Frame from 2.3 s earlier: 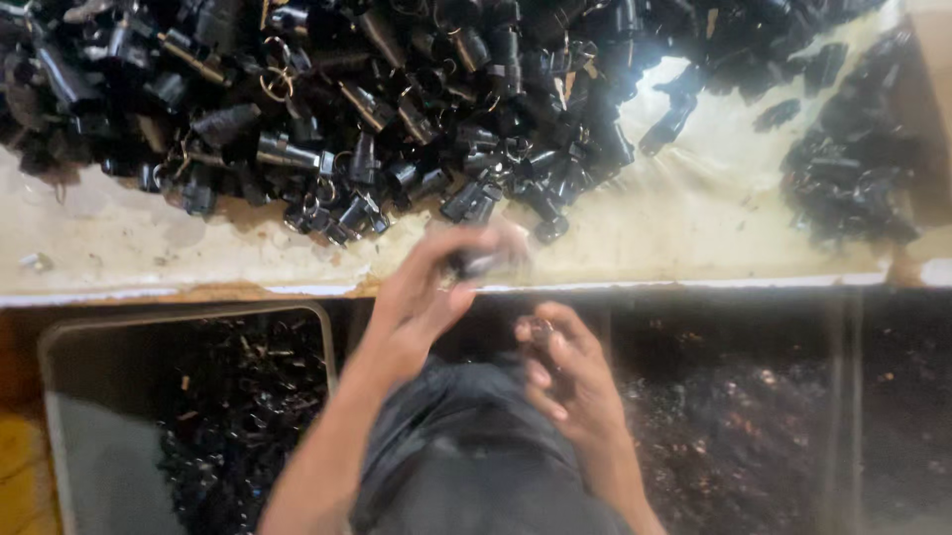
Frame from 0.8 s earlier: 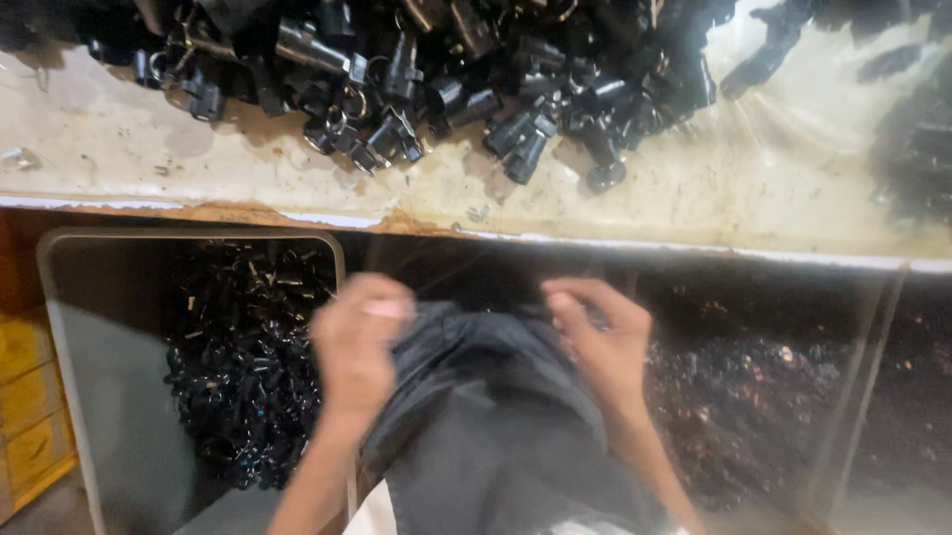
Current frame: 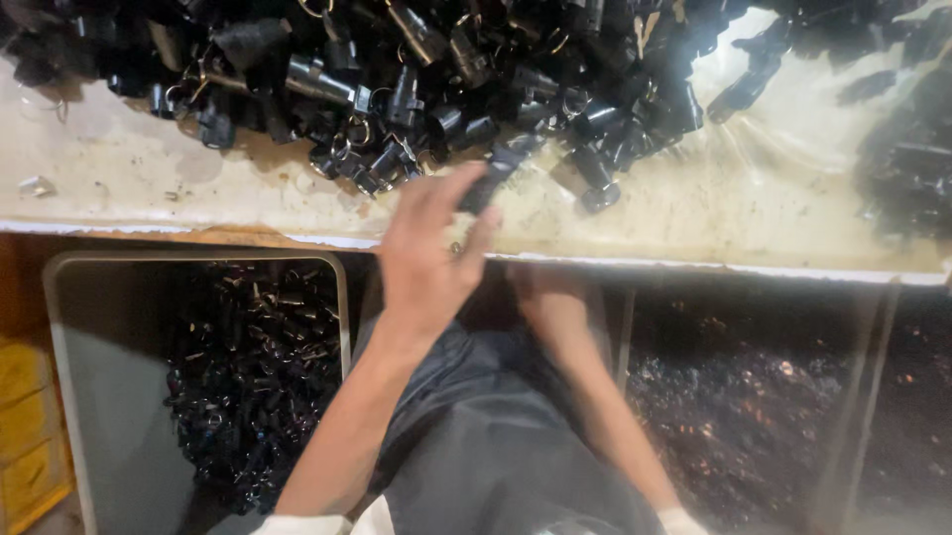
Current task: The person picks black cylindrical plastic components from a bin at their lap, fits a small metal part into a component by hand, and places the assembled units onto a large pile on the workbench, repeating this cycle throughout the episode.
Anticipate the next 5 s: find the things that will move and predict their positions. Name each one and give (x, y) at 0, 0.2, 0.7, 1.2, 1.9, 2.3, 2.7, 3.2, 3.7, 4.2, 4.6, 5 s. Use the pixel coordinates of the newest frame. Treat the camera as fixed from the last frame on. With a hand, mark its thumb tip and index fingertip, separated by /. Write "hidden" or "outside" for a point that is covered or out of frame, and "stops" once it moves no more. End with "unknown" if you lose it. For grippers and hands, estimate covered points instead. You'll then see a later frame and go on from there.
black cylindrical component: (491, 178) (440, 211) (498, 346) (505, 332) hidden hidden hidden hidden hidden hidden hidden hidden
black cylindrical component: hidden (511, 153) (511, 153) (511, 153) (511, 153) (511, 153) (502, 258) (519, 333) hidden hidden hidden hidden
black cylindrical component: (472, 134) (472, 134) (472, 134) (472, 134) (472, 134) (472, 134) (472, 134) (472, 134) (472, 134) (464, 252) (470, 302) hidden
handful of small metal parts: hidden hidden hidden (569, 329) (547, 326) (519, 322) (583, 309) (568, 346) (542, 332) (591, 326) (557, 321) (554, 322)
left hand: (495, 211)/(476, 171) (452, 236)/(422, 194) (523, 361)/(529, 315) (517, 350)/(530, 300) (427, 333)/(437, 328) (510, 222)/(486, 175) (512, 298)/(516, 248) (528, 347)/(547, 290) (400, 294)/(404, 275) (511, 269)/(465, 235) (493, 321)/(487, 279) (510, 344)/(512, 284)
right hand: (500, 266)/(503, 243) (488, 237)/(488, 204) (506, 294)/(510, 255) (589, 336)/(566, 310) (554, 294)/(524, 297) (531, 309)/(512, 302) (606, 306)/(590, 281) (537, 331)/(543, 320) (545, 312)/(528, 296) (615, 320)/(591, 271) (579, 314)/(559, 277) (529, 334)/(540, 317)

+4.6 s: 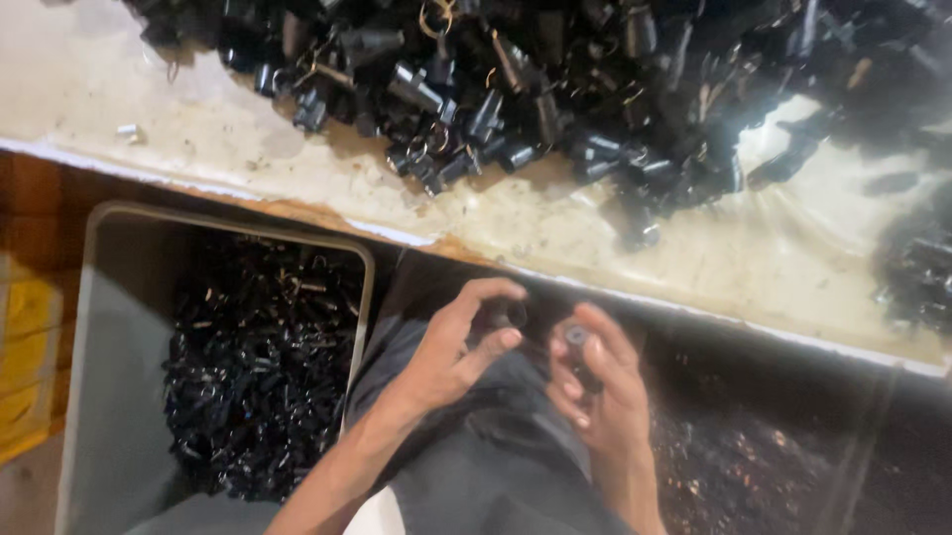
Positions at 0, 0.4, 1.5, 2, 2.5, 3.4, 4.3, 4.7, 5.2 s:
black cylindrical component: (454, 168) (454, 168) (465, 173) (514, 354) (492, 356) hidden hidden hidden hidden
black cylindrical component: (518, 153) (518, 153) (518, 153) (518, 153) (518, 153) (518, 153) (538, 337) (541, 346) hidden
handful of small metal parts: (577, 349) (574, 350) (567, 352) (561, 356) (527, 364) (544, 350) (567, 340) (558, 339) (549, 338)
left hand: (518, 339)/(518, 298) (533, 362)/(550, 303) (471, 179)/(458, 149) (519, 368)/(546, 304) (492, 363)/(496, 311) (450, 276)/(450, 264) (534, 355)/(549, 305) (545, 353)/(554, 300) (401, 284)/(392, 263)
right hand: (600, 346)/(585, 309) (552, 356)/(565, 341) (574, 343)/(555, 317) (551, 354)/(561, 338) (508, 359)/(508, 340) (549, 328)/(531, 320) (549, 342)/(565, 322) (556, 338)/(562, 332) (556, 332)/(545, 314)

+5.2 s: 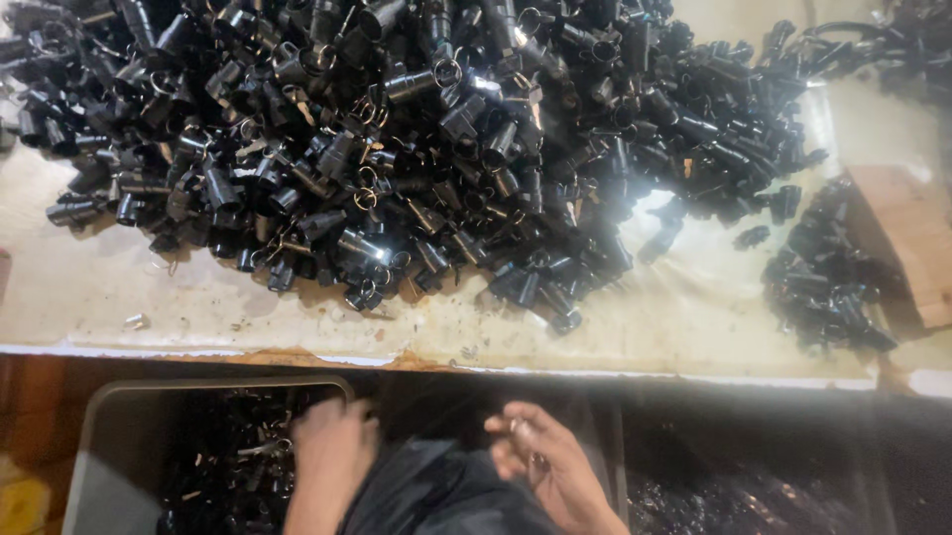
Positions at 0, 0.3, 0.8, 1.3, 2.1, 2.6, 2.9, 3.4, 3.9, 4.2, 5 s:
black cylindrical component: (513, 285) (519, 290) (492, 401) (498, 438) hidden hidden hidden hidden hidden hidden hidden
black cylindrical component: hidden hidden (531, 290) (531, 290) (531, 290) (483, 326) (494, 425) (495, 446) (444, 446) hidden hidden
handful of small metal parts: (521, 434) (533, 426) (556, 412) (548, 418) (536, 428) (575, 417) (538, 415) hidden hidden hidden hidden
small black plastic piece: hidden hidden hidden hidden hidden (503, 282) (503, 282) (503, 282) (503, 282) (601, 299) (882, 346)
left hand: (378, 411)/(368, 392) (508, 303)/(507, 270) (514, 433)/(507, 394) (504, 456)/(513, 407) (456, 403)/(457, 383) (491, 347)/(477, 318) (508, 444)/(512, 408) (509, 461)/(502, 400) (447, 450)/(450, 441) (333, 437)/(323, 426) (606, 400)/(618, 372)
right hand: (525, 426)/(513, 411) (531, 424)/(518, 412) (569, 409)/(562, 385) (515, 441)/(521, 428) (544, 417)/(532, 403) (595, 416)/(580, 397) (548, 416)/(545, 396) (507, 440)/(512, 424) (482, 415)/(481, 400) (511, 291)/(505, 266) (873, 352)/(880, 351)

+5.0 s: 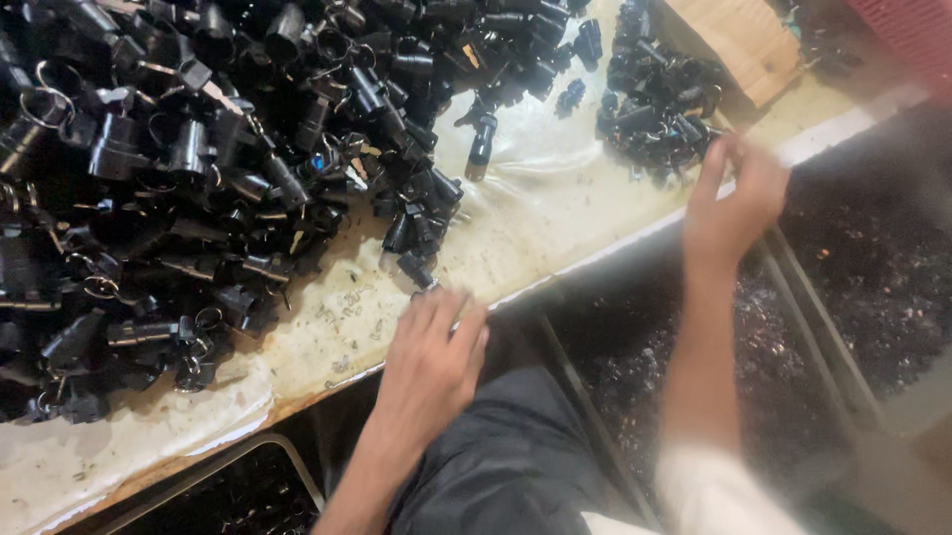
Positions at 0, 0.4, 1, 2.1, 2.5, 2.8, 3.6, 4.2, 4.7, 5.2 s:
large pile of black components: (208, 156) (208, 156) (208, 156) (162, 26) (61, 97) (26, 134) outside outside (87, 175) (118, 143)
left hand: (484, 334)/(482, 302) (569, 85)/(590, 42) (558, 84)/(554, 28) (464, 307)/(455, 255) (492, 301)/(488, 247) (479, 292)/(472, 240) (376, 330)/(384, 287) (371, 324)/(355, 286) (385, 346)/(352, 302) (382, 343)/(358, 288)
right hand: (717, 150)/(722, 146) (582, 309)/(590, 296) (537, 38)/outside outside (443, 5)/outside (437, 92)/(436, 58) (221, 280)/(207, 235) (427, 273)/(424, 236) (381, 349)/(371, 301) (402, 314)/(390, 262)

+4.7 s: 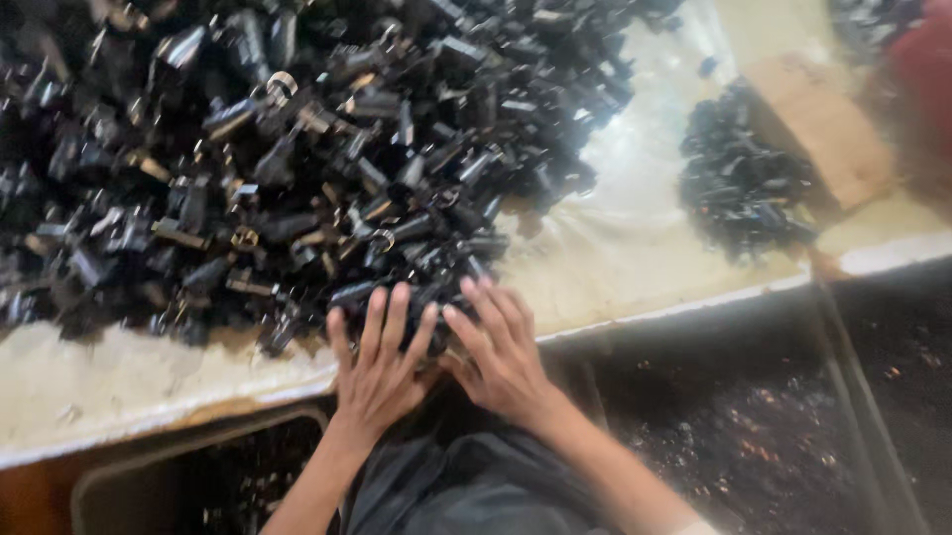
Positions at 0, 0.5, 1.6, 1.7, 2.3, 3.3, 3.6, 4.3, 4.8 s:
large pile of black components: (283, 156) (308, 139) (408, 33) (404, 27) (308, 101) (248, 163) (269, 193) (315, 218) (365, 273)
left hand: (443, 354)/(429, 305) (443, 350)/(439, 294) outside (697, 13)/outside (595, 194)/(592, 183) (500, 288)/(498, 242) (503, 300)/(504, 264) (435, 333)/(405, 294) (421, 350)/(388, 318)
right hand: (443, 355)/(451, 308) (471, 327)/(476, 278) (595, 122)/(609, 88) (591, 116)/(605, 93) (612, 95)/(618, 55) (370, 176)/(349, 134) (417, 156)/(399, 124) (565, 278)/(582, 243) (603, 369)/(607, 334)

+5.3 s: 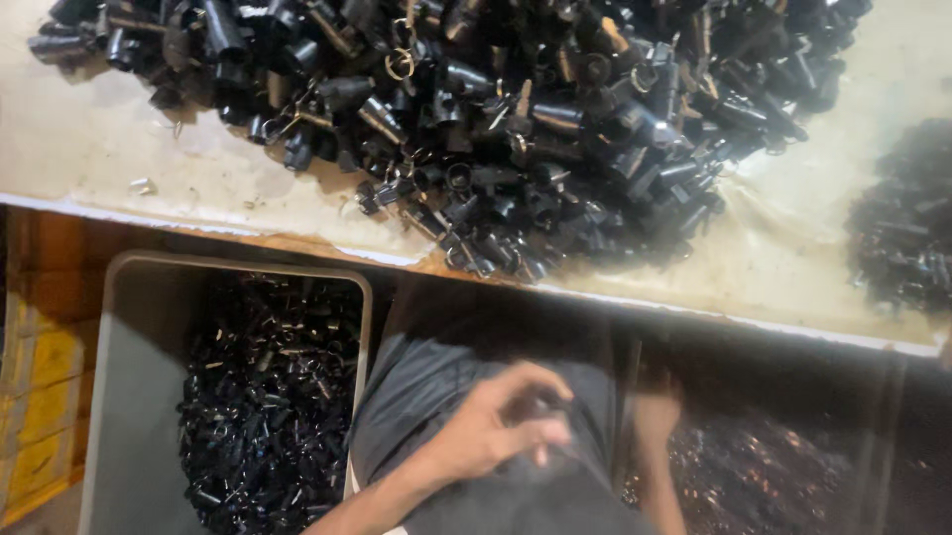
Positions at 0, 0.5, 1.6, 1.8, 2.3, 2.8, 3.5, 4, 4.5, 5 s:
black cylindrical component: (538, 407) (506, 399) (489, 364) (502, 358) (507, 363) (511, 383) hidden hidden hidden hidden
black cylindrical component: hidden hidden hidden hidden (519, 261) (519, 261) (519, 261) (501, 314) (480, 378) (505, 379)
handful of small metal parts: hidden hidden hidden (699, 397) (566, 387) (556, 392) (556, 375) (559, 389) (563, 388) (552, 388)
left hand: (558, 419)/(564, 387) (523, 391)/(532, 362) (512, 380)/(512, 340) (522, 375)/(520, 334) (521, 380)/(519, 330) (510, 388)/(534, 339) (394, 319)/(395, 306) (526, 338)/(489, 302) (509, 394)/(505, 367) (498, 387)/(521, 338)
right hand: (635, 355)/(647, 344) (641, 370)/(643, 358) (752, 362)/(744, 338) (736, 365)/(724, 351) (580, 373)/(569, 346) (524, 383)/(536, 366) (570, 342)/(552, 327) (577, 358)/(563, 328) (573, 375)/(570, 357) (509, 380)/(515, 364)

